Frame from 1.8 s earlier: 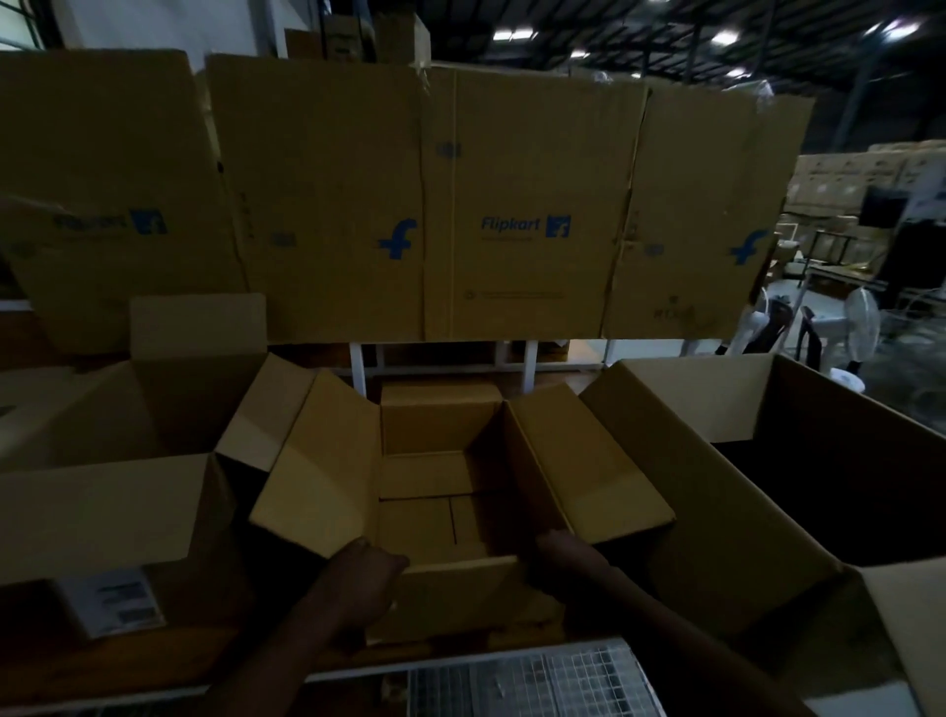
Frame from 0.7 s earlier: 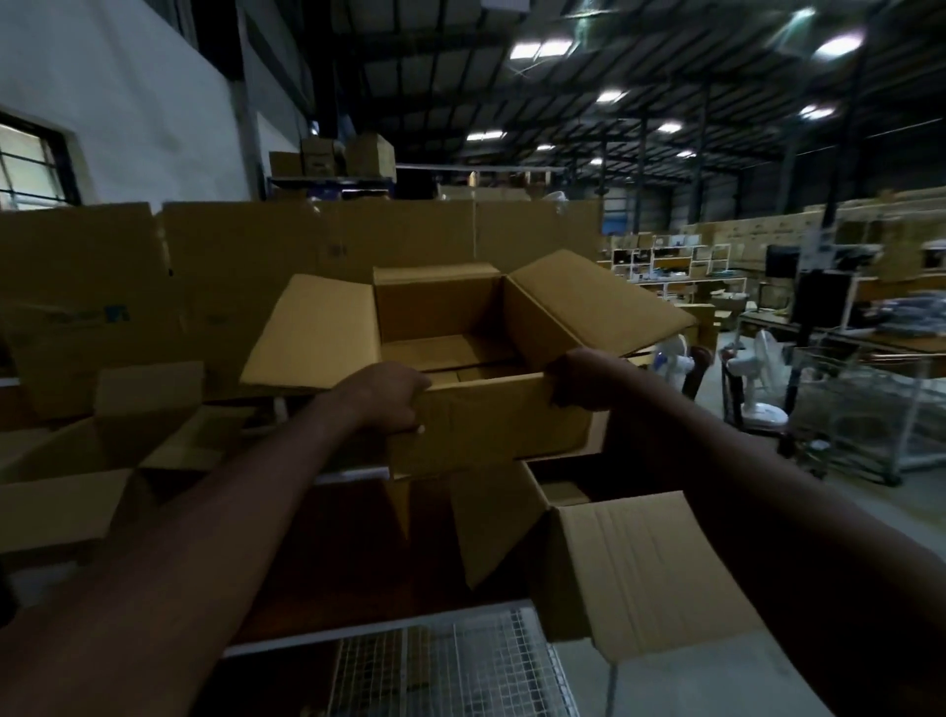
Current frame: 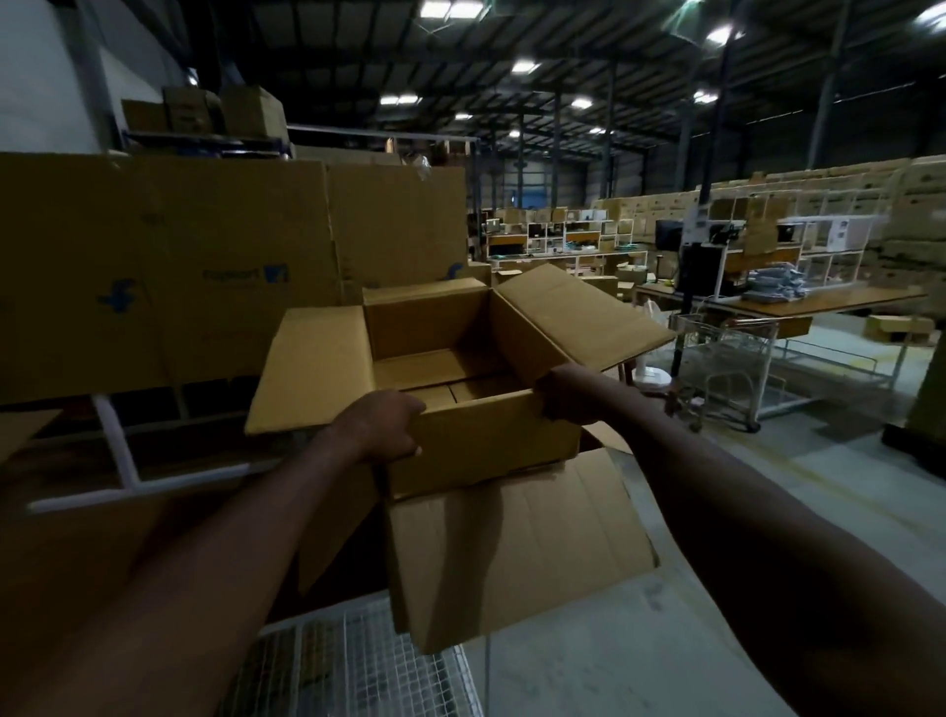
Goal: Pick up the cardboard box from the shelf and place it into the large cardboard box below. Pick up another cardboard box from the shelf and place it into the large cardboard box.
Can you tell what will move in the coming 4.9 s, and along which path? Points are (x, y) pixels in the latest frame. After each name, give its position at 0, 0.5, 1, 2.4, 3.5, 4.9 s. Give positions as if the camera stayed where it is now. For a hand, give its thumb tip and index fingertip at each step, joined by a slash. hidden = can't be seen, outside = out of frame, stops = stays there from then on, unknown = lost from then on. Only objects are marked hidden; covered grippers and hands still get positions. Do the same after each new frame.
wide shallow open cardboard box: (461, 387) (437, 413) (440, 446) (476, 401) stops
open cardboard box with white label: (18, 432) (18, 432) (18, 432) (18, 432) outside outside
left hand: (422, 446)/(421, 414) (441, 453)/(436, 411) (452, 477)/(438, 487) (190, 467)/(178, 420) outside outside
right hand: (535, 404)/(543, 397) (543, 411)/(550, 409) (539, 460)/(545, 450) (291, 431)/(317, 406) outside outside

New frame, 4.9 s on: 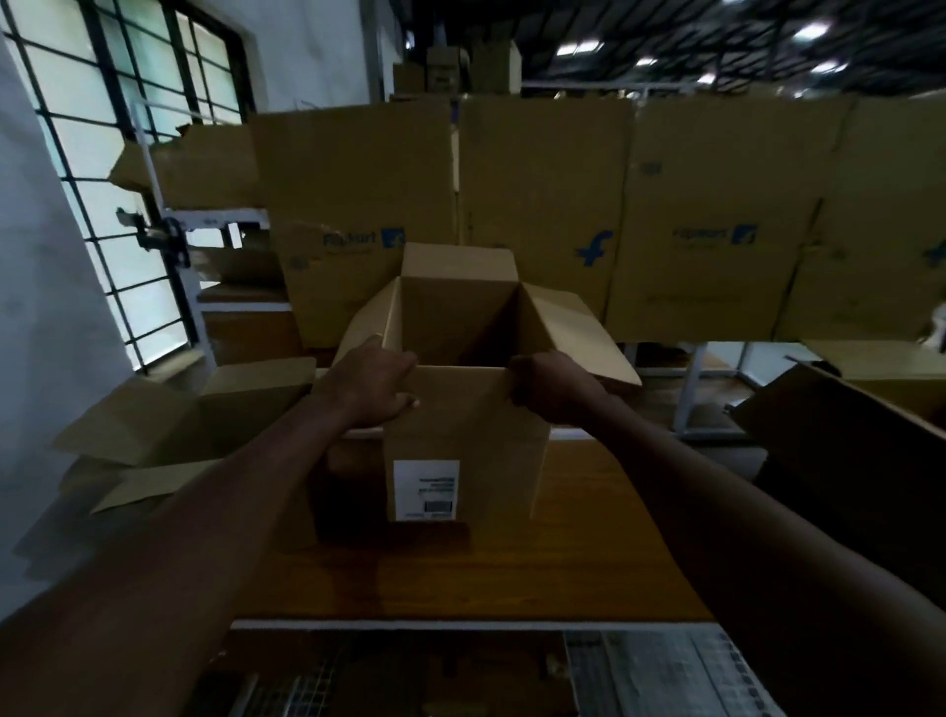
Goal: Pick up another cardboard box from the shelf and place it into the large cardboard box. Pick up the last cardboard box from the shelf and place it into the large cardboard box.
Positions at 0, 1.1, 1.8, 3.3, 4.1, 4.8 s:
open cardboard box with white label: (466, 396) outside outside (910, 445) (929, 405) (929, 405)
left hand: (420, 399)/(413, 372) outside outside outside outside (334, 535)/(318, 475)
right hand: (514, 392)/(509, 384) outside outside outside outside (488, 492)/(479, 423)

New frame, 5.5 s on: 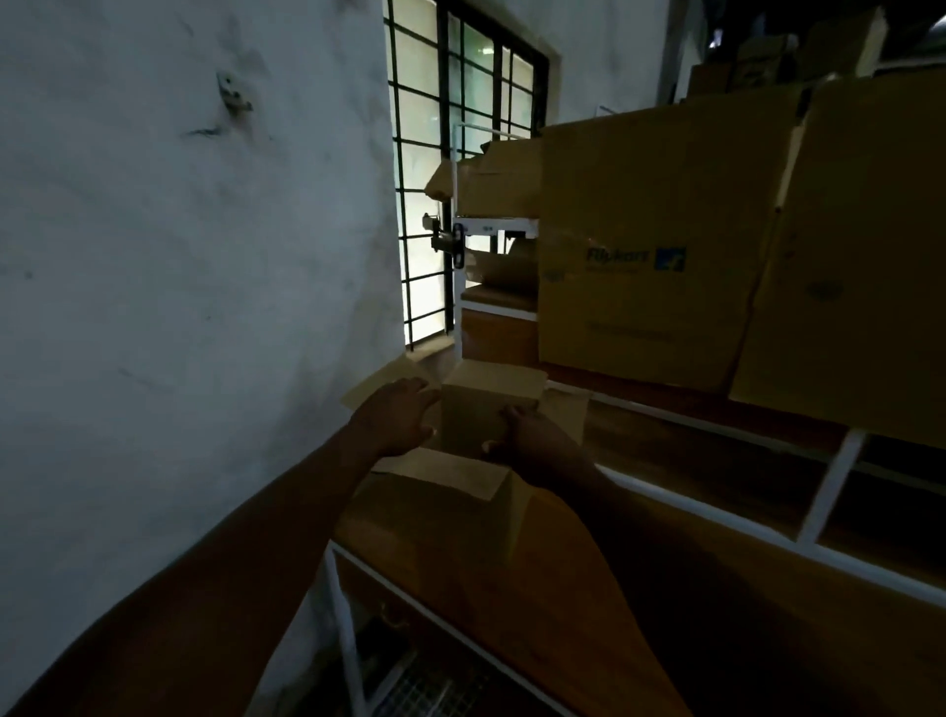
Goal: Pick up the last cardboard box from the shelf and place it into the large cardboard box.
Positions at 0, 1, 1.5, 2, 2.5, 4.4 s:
small plain open cardboard box: (458, 458) (476, 439) (738, 426) hidden hidden hidden
left hand: (435, 433)/(441, 391) (411, 455)/(419, 448) (655, 463)/(654, 448) unknown
right hand: (485, 447)/(503, 417) (484, 454)/(484, 445) (814, 505)/(803, 483) unknown

